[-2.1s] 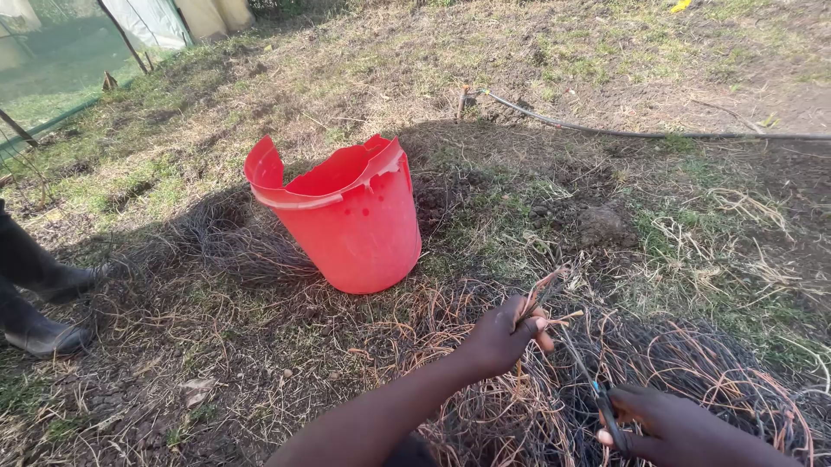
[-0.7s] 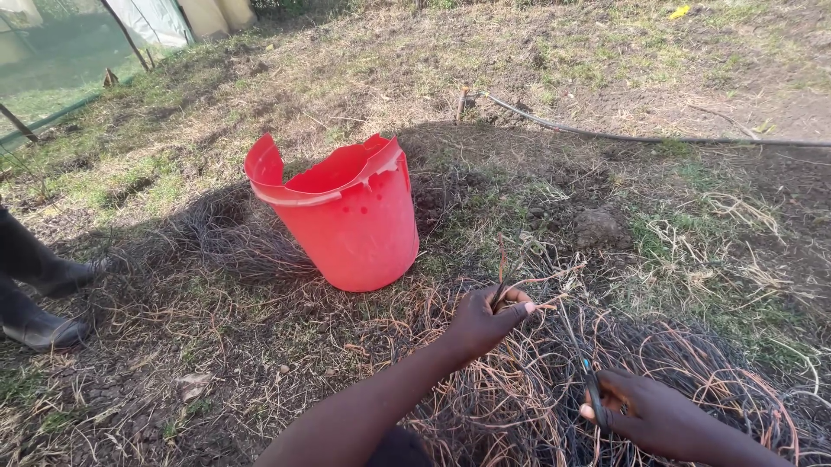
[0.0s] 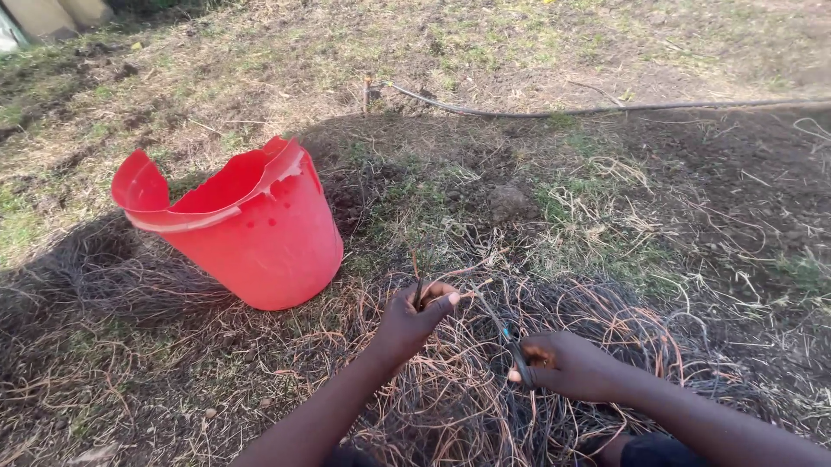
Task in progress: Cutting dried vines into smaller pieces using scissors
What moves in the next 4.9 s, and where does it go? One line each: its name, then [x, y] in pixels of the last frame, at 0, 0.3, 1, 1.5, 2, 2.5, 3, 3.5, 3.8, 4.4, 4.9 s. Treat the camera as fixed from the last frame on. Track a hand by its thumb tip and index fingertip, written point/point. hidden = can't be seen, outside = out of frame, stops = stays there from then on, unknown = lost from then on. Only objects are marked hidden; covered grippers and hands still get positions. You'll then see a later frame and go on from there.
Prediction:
black-handled scissors: [509, 336] [507, 343] [507, 336] [509, 350] [509, 350] [504, 351] [504, 338] [501, 341] [492, 334] stops
small bunch of dried vine strands: [421, 293] [417, 289] [435, 294] [447, 301] [447, 307] [448, 308] [431, 300] [431, 295] [438, 299] stops
left hand: [452, 302]/[457, 300] [454, 295]/[457, 290] [465, 308]/[465, 309] [461, 330]/[457, 333] [463, 339]/[459, 335] [465, 337]/[460, 333] [456, 311]/[457, 320] [461, 306]/[463, 307] [467, 310]/[466, 312] stops
right hand: [513, 380]/[536, 378] [514, 383]/[530, 383] [513, 377]/[536, 382] [523, 385]/[546, 387] [524, 388]/[546, 389] [518, 386]/[534, 393] [513, 373]/[530, 377] [505, 380]/[527, 371] [499, 374]/[512, 363] [496, 368]/[516, 373] [498, 372]/[512, 373]

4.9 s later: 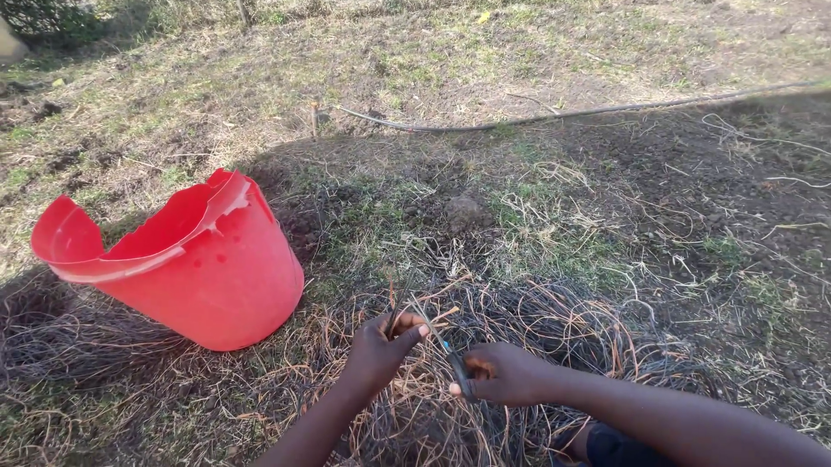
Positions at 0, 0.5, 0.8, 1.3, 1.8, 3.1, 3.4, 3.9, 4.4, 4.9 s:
black-handled scissors: [448, 349] [447, 354] [445, 355] [458, 310] [410, 241] [370, 316] [426, 317] [429, 310] [424, 324] [421, 345]
small bunch of dried vine strands: [393, 320] [394, 328] [389, 326] [385, 321] [187, 309] outside outside outside [152, 426] outside
left hand: [423, 333]/[420, 329] [423, 341]/[421, 344] [419, 340]/[418, 341] [417, 334]/[418, 329] [134, 302]/[139, 277] outside outside outside [157, 396]/[222, 369] [129, 444]/[186, 435]
right hand: [457, 393]/[472, 391] [459, 399]/[469, 384] [461, 397]/[473, 394] [454, 356]/[449, 346] [400, 283]/[390, 269] [354, 331]/[359, 315] [412, 331]/[413, 319] [415, 318]/[420, 309] [407, 339]/[403, 335] [405, 364]/[417, 353]

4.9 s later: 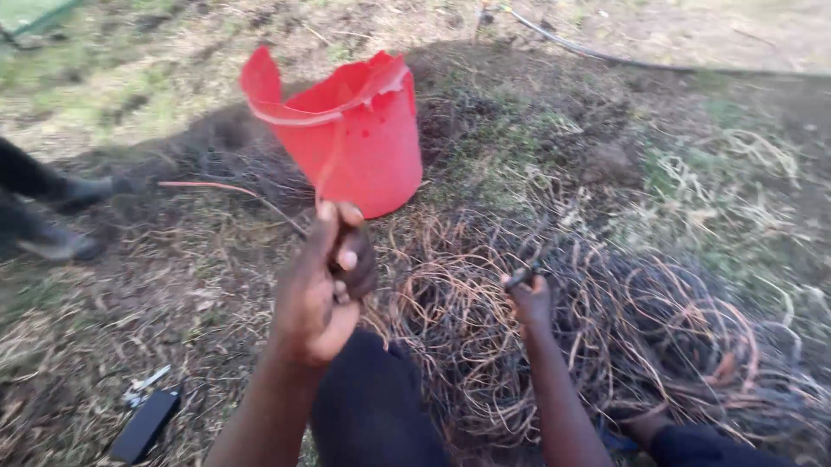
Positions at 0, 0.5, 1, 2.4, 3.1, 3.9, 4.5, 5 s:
black-handled scissors: [527, 269] [480, 260] [471, 196] [597, 220] [602, 216] [605, 238] [563, 244] [565, 239]
small bunch of dried vine strands: [316, 223] [309, 284] [344, 249] [214, 177] [429, 170] [428, 160] [558, 214] [536, 219]
left hand: [320, 209]/[355, 220] [323, 267]/[352, 268] [361, 243]/[392, 245] [218, 159]/[228, 147] [435, 160]/[461, 172] [440, 141]/[463, 153] [572, 254]/[555, 262] [549, 248]/[526, 263]
right hand: [506, 278]/[519, 274] [482, 275]/[494, 262] [470, 211]/[482, 195] [587, 250]/[599, 235] [603, 257]/[620, 224] [577, 259]/[589, 240] [581, 261]/[592, 239] [585, 266]/[594, 225]

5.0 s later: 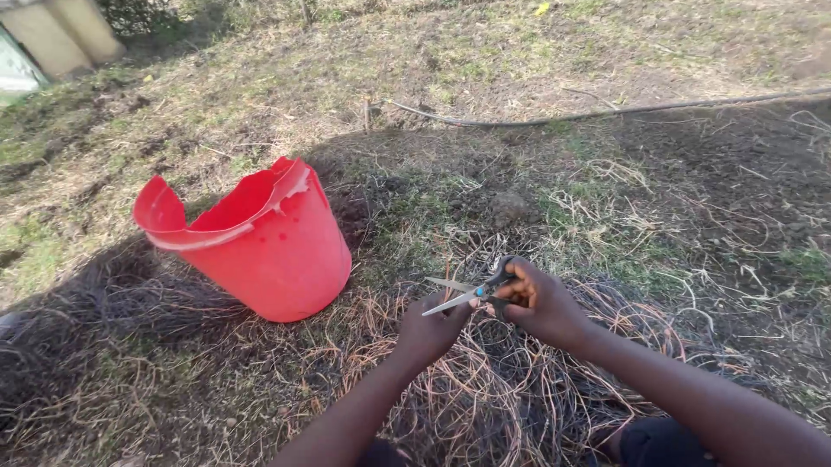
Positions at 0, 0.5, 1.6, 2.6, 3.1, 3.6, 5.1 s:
black-handled scissors: [480, 292] [534, 280] [506, 316] [498, 315] [495, 319] stops
small bunch of dried vine strands: [451, 282] [430, 289] [433, 298] [441, 296] [426, 298] [433, 301] [426, 305]
left hand: [469, 305]/[455, 325] [458, 291]/[459, 301] [465, 302]/[470, 294] [471, 315]/[476, 305] [457, 305]/[462, 309] [468, 309]/[473, 308] [457, 312]/[455, 309]
right hand: [504, 311]/[499, 273] [511, 316]/[517, 287] [528, 344]/[548, 332] [520, 349]/[541, 346] [511, 357]/[533, 344] [496, 354]/[532, 334] [495, 355]/[531, 340]

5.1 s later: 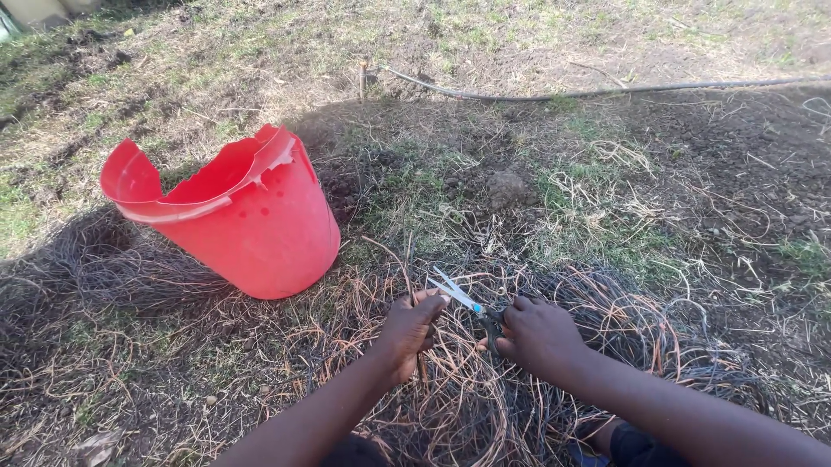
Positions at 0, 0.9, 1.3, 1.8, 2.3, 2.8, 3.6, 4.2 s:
black-handled scissors: [478, 309] [466, 315] [467, 311] [466, 309] [468, 309] [473, 308] [513, 309] [484, 311]
small bunch of dried vine strands: [412, 293] [440, 288] [440, 285] [450, 283] [454, 283] [450, 287] [440, 302] [429, 299]
left hand: [444, 301]/[442, 297] [468, 322]/[466, 327] [466, 323]/[458, 327] [468, 324]/[461, 335] [469, 327]/[459, 333] [476, 323]/[473, 329] [470, 325]/[464, 323] [468, 315]/[463, 325]
right hand: [482, 346]/[520, 331] [501, 331]/[491, 293] [499, 337]/[492, 291] [490, 335]/[493, 289] [502, 335]/[496, 285] [507, 327]/[503, 285] [496, 341]/[499, 305] [478, 359]/[508, 333]

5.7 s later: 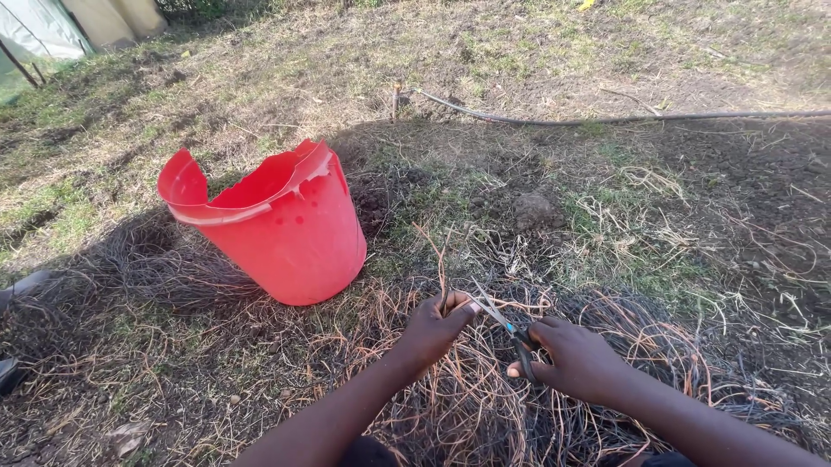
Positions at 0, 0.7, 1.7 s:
right hand: [510, 371]/[539, 360] [510, 370]/[538, 355] [529, 382]/[554, 367]

